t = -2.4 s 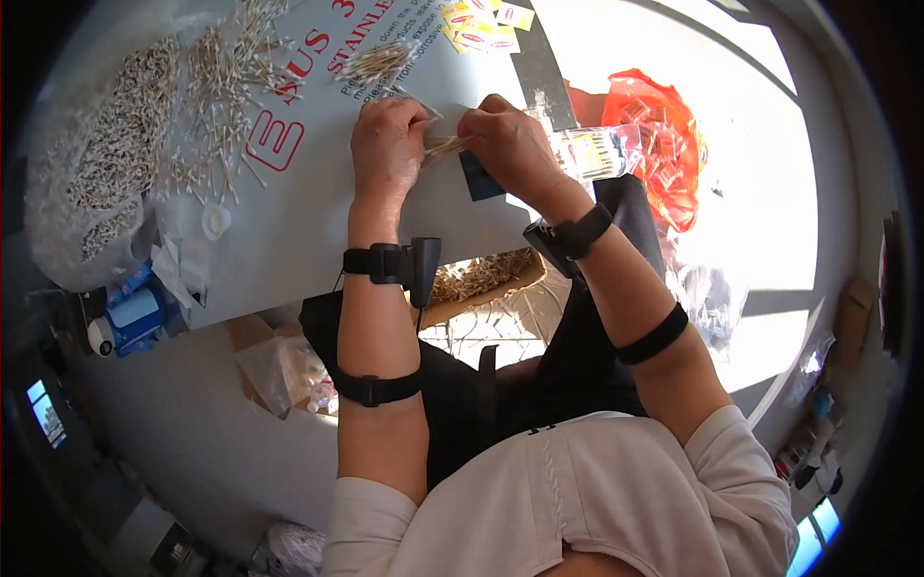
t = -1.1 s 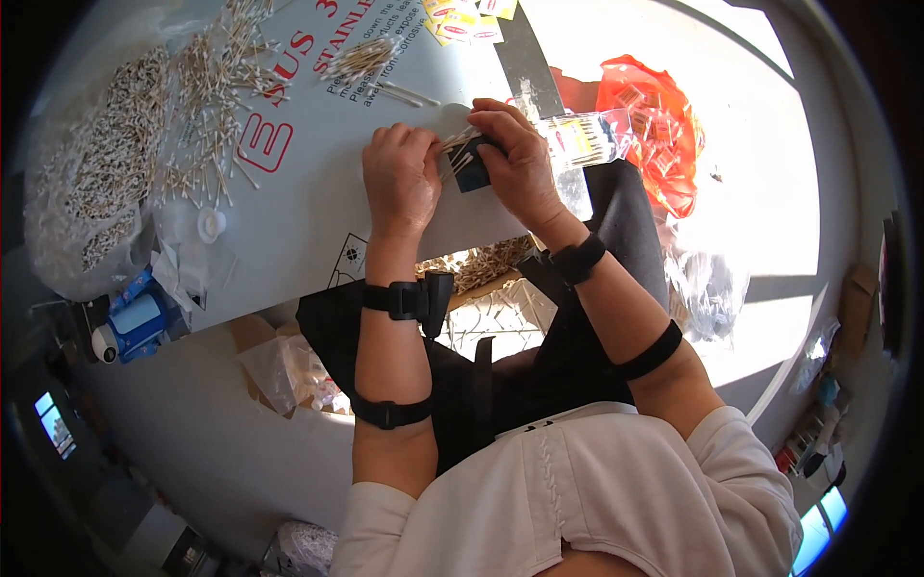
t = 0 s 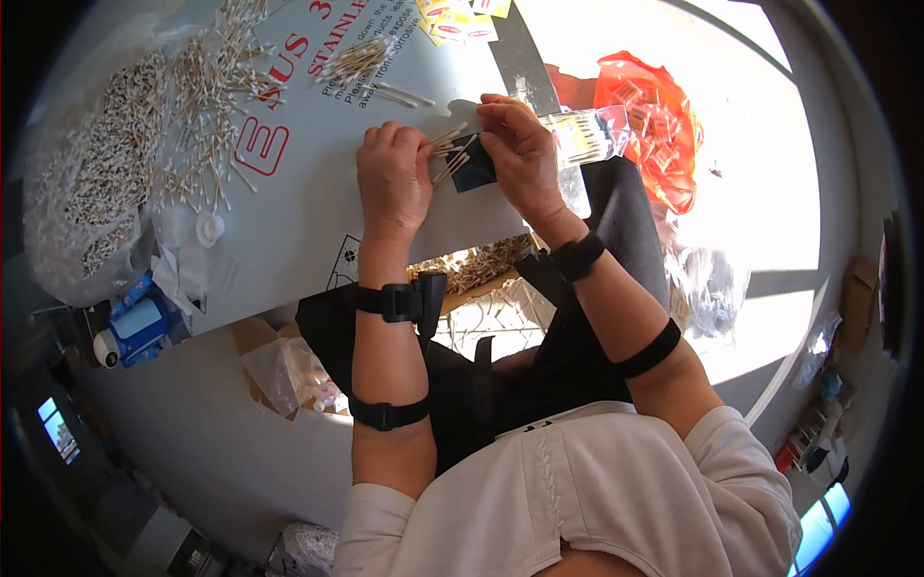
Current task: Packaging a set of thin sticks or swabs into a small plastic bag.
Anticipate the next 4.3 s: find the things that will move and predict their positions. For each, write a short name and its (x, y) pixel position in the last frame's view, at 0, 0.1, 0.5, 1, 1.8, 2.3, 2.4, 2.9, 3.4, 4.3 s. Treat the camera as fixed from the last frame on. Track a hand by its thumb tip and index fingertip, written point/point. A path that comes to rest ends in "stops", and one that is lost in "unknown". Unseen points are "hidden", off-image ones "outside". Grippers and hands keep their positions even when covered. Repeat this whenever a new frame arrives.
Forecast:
bunch of cotton swabs: (450, 151) (446, 151) (447, 146) (441, 154) (429, 157) (427, 154) (429, 154) (441, 150) (441, 150) (451, 161)
left hand: (428, 150)/(425, 143) (419, 144)/(416, 138) (439, 153)/(427, 141) (413, 184)/(410, 179) (409, 176)/(403, 162) (376, 195)/(373, 188) (379, 188)/(375, 183) (398, 142)/(401, 126) (355, 175)/(350, 168) (418, 135)/(384, 109)
right hand: (486, 133)/(479, 112) (487, 133)/(481, 111) (479, 108)/(466, 88) (479, 107)/(467, 96) (448, 155)/(450, 151) (452, 153)/(453, 144) (457, 150)/(454, 137) (477, 109)/(463, 93) (465, 105)/(452, 95) (472, 108)/(451, 97)

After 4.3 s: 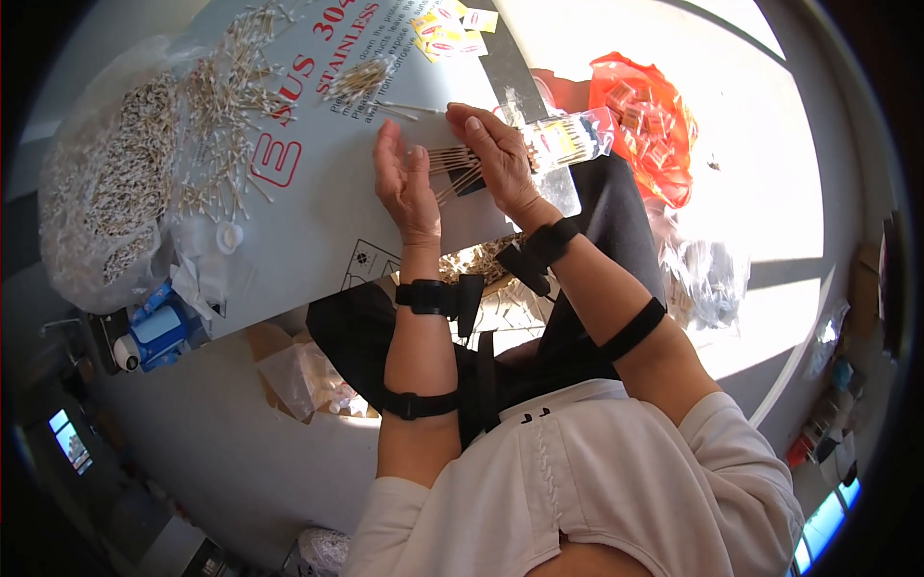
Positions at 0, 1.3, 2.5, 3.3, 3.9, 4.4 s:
left hand: (423, 145)/(391, 121) (412, 124)/(412, 112) (407, 130)/(399, 128) (409, 143)/(402, 140) (408, 143)/(400, 142) (413, 122)/(405, 121)
right hand: (470, 118)/(451, 109) (487, 126)/(474, 114) (484, 131)/(470, 119) (483, 130)/(469, 119) (477, 133)/(470, 122) (475, 135)/(467, 124)

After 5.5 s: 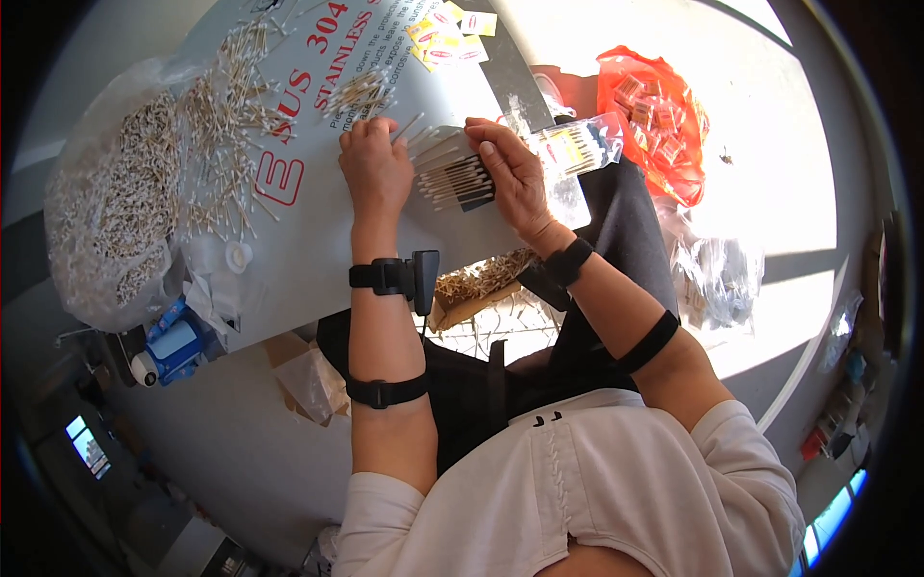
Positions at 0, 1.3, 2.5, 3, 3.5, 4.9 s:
left hand: (398, 141)/(392, 130) (383, 162)/(386, 131) (494, 219)/(438, 161) unknown
right hand: (482, 143)/(470, 132) (466, 143)/(455, 121) (503, 184)/(497, 174) (494, 196)/(487, 192) (494, 191)/(485, 181) (487, 179)/(477, 166)

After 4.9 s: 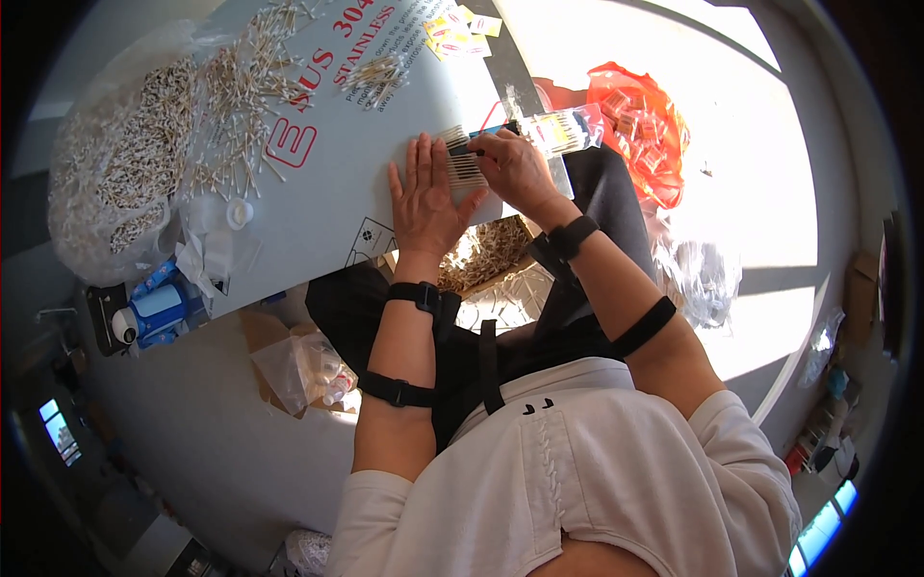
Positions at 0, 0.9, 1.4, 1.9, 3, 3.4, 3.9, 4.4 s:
right hand: (480, 159)/(472, 148) (453, 117)/(455, 116) (484, 194)/(461, 151) (486, 177)/(466, 151) (489, 153)/(484, 143) (495, 157)/(491, 146) (496, 153)/(492, 147) (492, 155)/(477, 134)

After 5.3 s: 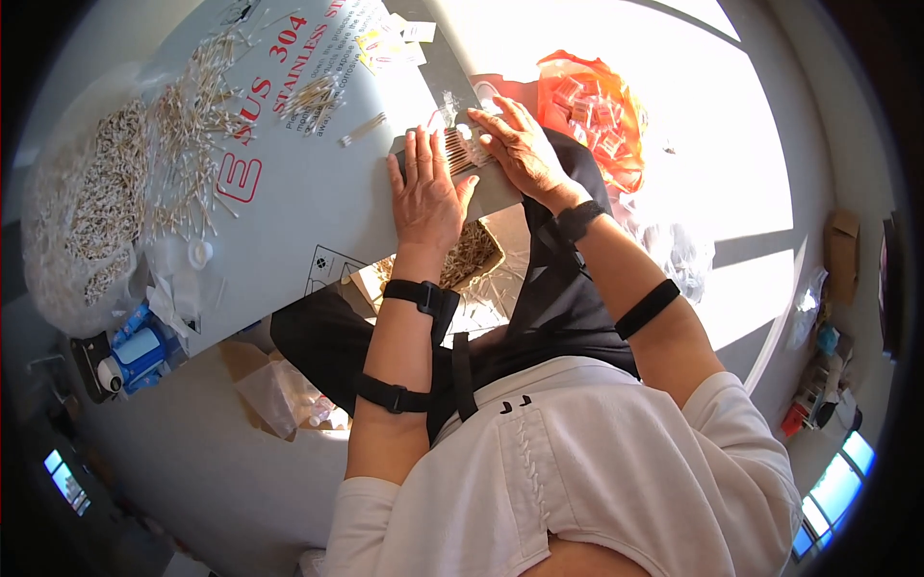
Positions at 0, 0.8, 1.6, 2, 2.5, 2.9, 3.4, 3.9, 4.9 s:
bunch of cotton swabs: (458, 150) (462, 146) (463, 146) (473, 144) (487, 143) hidden hidden hidden hidden
small clear plastic bag with yellow label: (492, 136) (503, 133) (488, 136) (492, 135) (506, 132) (512, 125) (518, 123) (521, 126) (543, 118)
left hand: (470, 178)/(436, 129) (455, 149)/(419, 114) (438, 135)/(415, 111) (437, 141)/(418, 117) (447, 142)/(416, 119) (453, 111)/(459, 97) unknown
right hand: (486, 138)/(473, 110) (528, 110)/(531, 101) (503, 114)/(501, 106) (513, 116)/(507, 106) (508, 122)/(503, 106) (497, 123)/(495, 105) (498, 123)/(496, 106) (524, 109)/(508, 98) (538, 103)/(536, 90)

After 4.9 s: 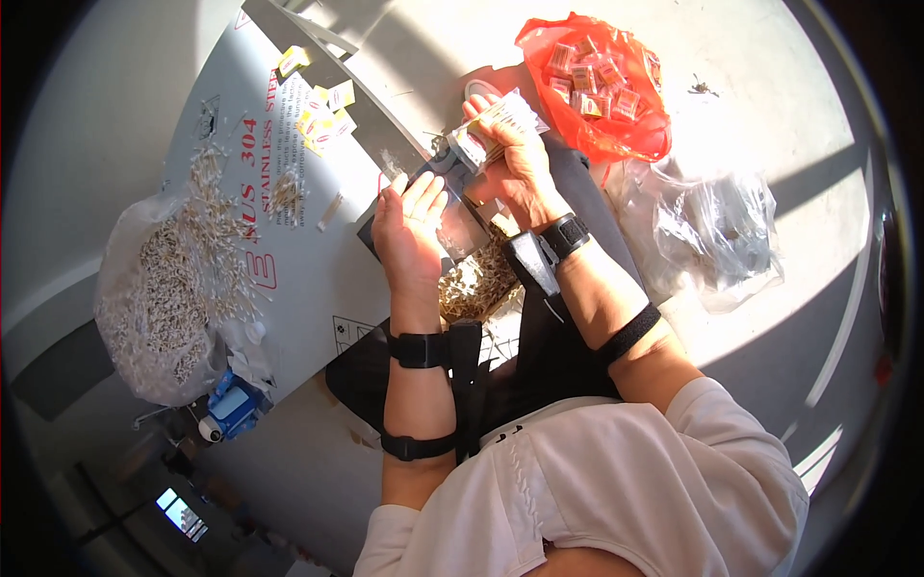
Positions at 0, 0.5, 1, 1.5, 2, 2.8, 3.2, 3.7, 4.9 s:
small clear plastic bag with yellow label: (494, 131) (454, 234) (422, 258) (404, 270) (395, 268) (386, 253) (386, 248) (389, 250) (405, 264)
left hand: (378, 186)/(403, 171) (441, 259)/(445, 253) (401, 268)/(393, 272) (396, 268)/(387, 272) (385, 264)/(372, 269) (385, 254)/(379, 250) (384, 258)/(376, 244) (379, 252)/(369, 258) (399, 252)/(390, 251)
right hand: (483, 116)/(485, 97) (448, 254)/(435, 227) (442, 244)/(438, 239) (414, 265)/(416, 257) (399, 256)/(394, 253) (394, 247)/(393, 241) (400, 241)/(398, 234) (397, 241)/(395, 234) (403, 247)/(400, 243)

